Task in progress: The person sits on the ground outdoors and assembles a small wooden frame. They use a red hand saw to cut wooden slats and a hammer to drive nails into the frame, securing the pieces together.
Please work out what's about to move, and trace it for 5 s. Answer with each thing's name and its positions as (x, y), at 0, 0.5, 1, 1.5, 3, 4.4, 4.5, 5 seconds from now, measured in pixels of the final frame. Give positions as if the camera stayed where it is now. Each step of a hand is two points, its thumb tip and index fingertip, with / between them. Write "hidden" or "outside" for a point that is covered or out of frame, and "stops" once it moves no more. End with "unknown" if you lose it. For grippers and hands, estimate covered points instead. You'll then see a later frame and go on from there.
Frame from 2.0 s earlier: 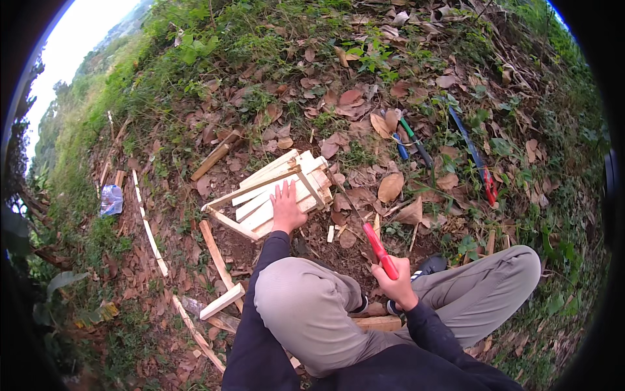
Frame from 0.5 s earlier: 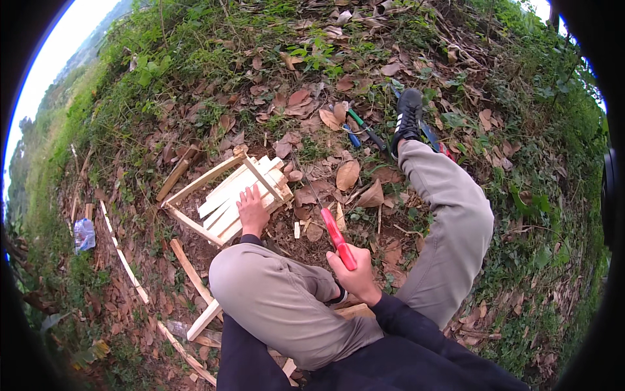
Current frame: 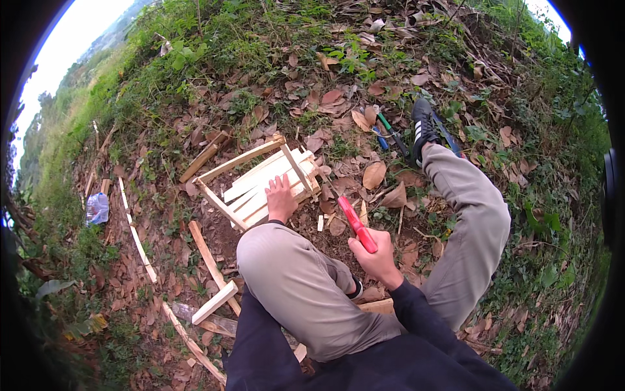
red-handled hand saw: (340, 197) (324, 195) (326, 200) (320, 184) (304, 163) (288, 139) (284, 139) (283, 136)
slatted wooden frame: (264, 184) (260, 187) (259, 189) (261, 185) (243, 157) stops
left hand: (290, 197)/(284, 174) (287, 202)/(282, 176) (286, 203)/(281, 177) (290, 201)/(283, 174) (274, 167)/(271, 157) (272, 164)/(272, 161) (271, 164)/(271, 161) (277, 165)/(272, 160)
right hand: (352, 239)/(362, 248) (339, 230)/(349, 237) (339, 235)/(349, 241) (333, 217)/(343, 225) (320, 203)/(333, 211) (304, 168)/(316, 176) (300, 165)/(312, 174) (297, 158)/(307, 166)

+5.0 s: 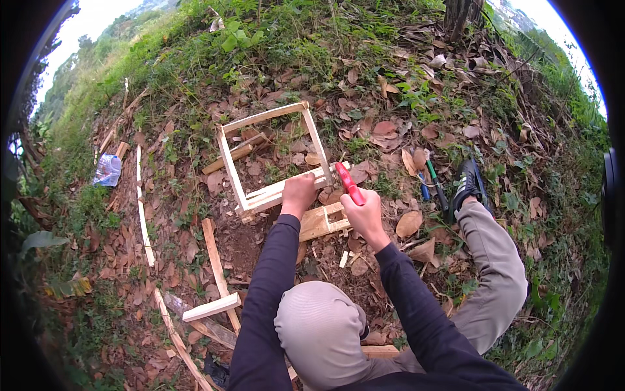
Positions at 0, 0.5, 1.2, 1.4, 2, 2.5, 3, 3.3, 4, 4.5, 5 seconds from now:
red-handled hand saw: (337, 167) (339, 179) (337, 172) (348, 180) (350, 182) (344, 172) (343, 170) (343, 173) (347, 174) (350, 187) (345, 182)
slatted wooden frame: (278, 171) (280, 174) (279, 172) (282, 174) (284, 179) (280, 177) (281, 176) (284, 176) (287, 175) (287, 189) (290, 188)
left hand: (313, 188)/(310, 181) (309, 190)/(309, 184) (311, 186)/(311, 183) (312, 188)/(312, 186) (315, 193)/(314, 190) (313, 191)/(313, 188) (315, 192)/(314, 187) (316, 190)/(314, 186) (322, 189)/(321, 186) (318, 200)/(317, 196) (321, 199)/(321, 194)
right hand: (346, 196)/(354, 208) (348, 211)/(356, 223) (342, 200)/(351, 213) (358, 207)/(366, 222) (361, 208)/(369, 223) (357, 191)/(365, 206) (351, 181)/(356, 194) (355, 183)/(357, 192) (364, 175)/(365, 196) (361, 194)/(363, 206) (359, 196)/(363, 207)

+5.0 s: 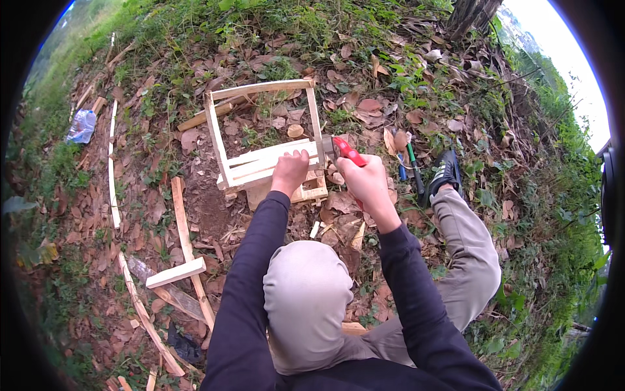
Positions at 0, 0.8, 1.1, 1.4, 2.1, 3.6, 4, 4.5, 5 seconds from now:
red-handled hand saw: (331, 146) (340, 156) (338, 152) (388, 211) (331, 145) (327, 139) (326, 140) (354, 193) (335, 145)
slatted wooden frame: (269, 149) (264, 140) (267, 142) (268, 142) (269, 147) (261, 135) (260, 128) (267, 116) (262, 115)
left hand: (299, 164)/(300, 158) (293, 159)/(293, 153) (300, 157)/(301, 154) (299, 160)/(299, 157) (296, 168)/(299, 158) (296, 159)/(297, 148) (293, 154)/(294, 145) (293, 136)/(291, 129) (291, 135)/(288, 125)
right hand: (344, 162)/(346, 174) (357, 182)/(362, 198) (358, 170)/(361, 184) (426, 259)/(421, 269) (337, 169)/(339, 180) (334, 171)/(339, 182) (332, 174)/(338, 185) (366, 253)/(371, 265) (339, 190)/(342, 202)

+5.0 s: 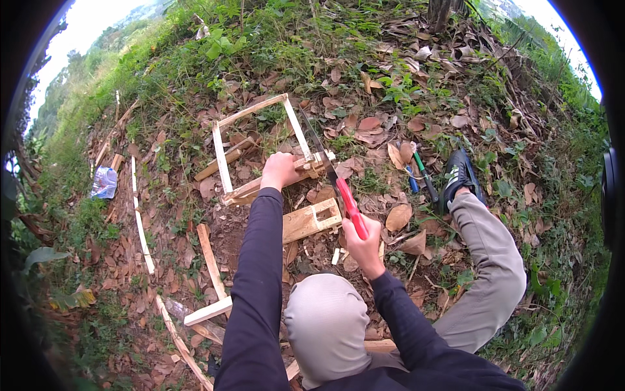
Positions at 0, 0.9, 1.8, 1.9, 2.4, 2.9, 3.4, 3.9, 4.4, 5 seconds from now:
red-handled hand saw: (334, 178) (331, 177) (357, 263) (367, 246) (325, 151) (320, 143) (368, 239) (358, 243) (376, 246) (406, 211)
slatted wooden frame: (269, 158) (272, 158) (269, 161) (271, 161) (269, 160) (269, 156) (277, 150) (271, 161) (289, 207) (288, 209)
left hand: (299, 173)/(294, 163) (298, 174)/(295, 168) (301, 163)/(293, 158) (306, 166)/(297, 160) (303, 165)/(290, 161) (295, 160)/(287, 155) (302, 162)/(292, 155) (299, 177)/(298, 169) (318, 225)/(319, 203) (325, 226)/(319, 203)
right hand: (345, 220)/(350, 231) (342, 218)/(348, 228) (384, 340)/(388, 343) (384, 317)/(388, 322) (334, 190)/(338, 197) (328, 183)/(337, 192) (378, 289)/(379, 292) (379, 298)/(384, 309) (415, 302)/(415, 310) (352, 200)/(361, 224)

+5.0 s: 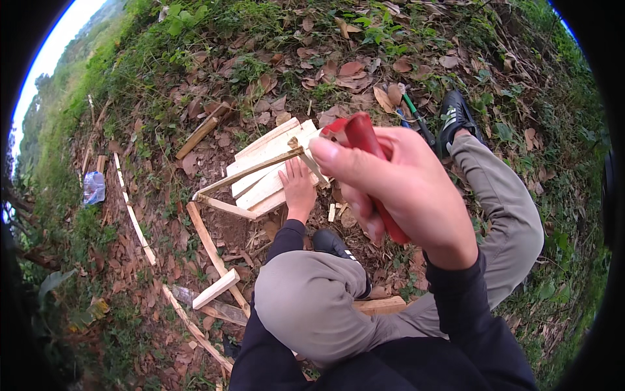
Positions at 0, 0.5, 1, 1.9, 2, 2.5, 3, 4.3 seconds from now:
red-handled hand saw: (340, 127) (357, 91) (365, 140) (357, 136) stops
slatted wooden frame: (269, 171) (268, 172) (271, 168) (282, 179) stops
right hand: (315, 148)/(336, 178) (376, 133)/(392, 151) (379, 175)/(384, 171) (333, 150)/(334, 157) (333, 149)/(333, 157) (325, 151)/(333, 152) (325, 160)/(336, 152) (401, 124)/(408, 116)

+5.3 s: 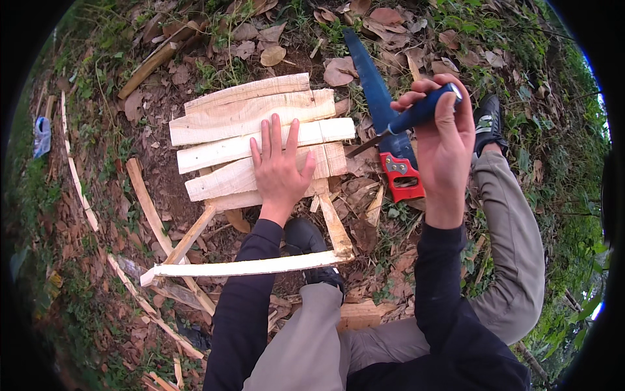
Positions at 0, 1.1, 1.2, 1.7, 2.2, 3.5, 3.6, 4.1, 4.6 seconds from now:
blue-handled chisel: (405, 119) (355, 110) (365, 95) (338, 109) (304, 131) (293, 143) (292, 140) (316, 115) (350, 105)
green-handled claw hammer: (455, 108) (455, 108) (455, 108) (455, 108) (455, 108) (448, 162) (428, 167) (442, 154) (488, 145)
left hand: (311, 152)/(297, 121) (312, 152)/(297, 121) (310, 152)/(294, 121) (350, 120)/(330, 93) (337, 110)/(325, 111) (324, 112)/(313, 137) (321, 112)/(311, 136) (350, 98)/(336, 119) (374, 98)/(361, 112)
right hand: (455, 92)/(441, 78) (329, 112)/(362, 114) (345, 94)/(378, 102) (310, 118)/(329, 118) (339, 115)/(339, 121) (441, 166)/(443, 195) (412, 178)/(414, 208) (432, 215)/(438, 211) (457, 218)/(456, 213)

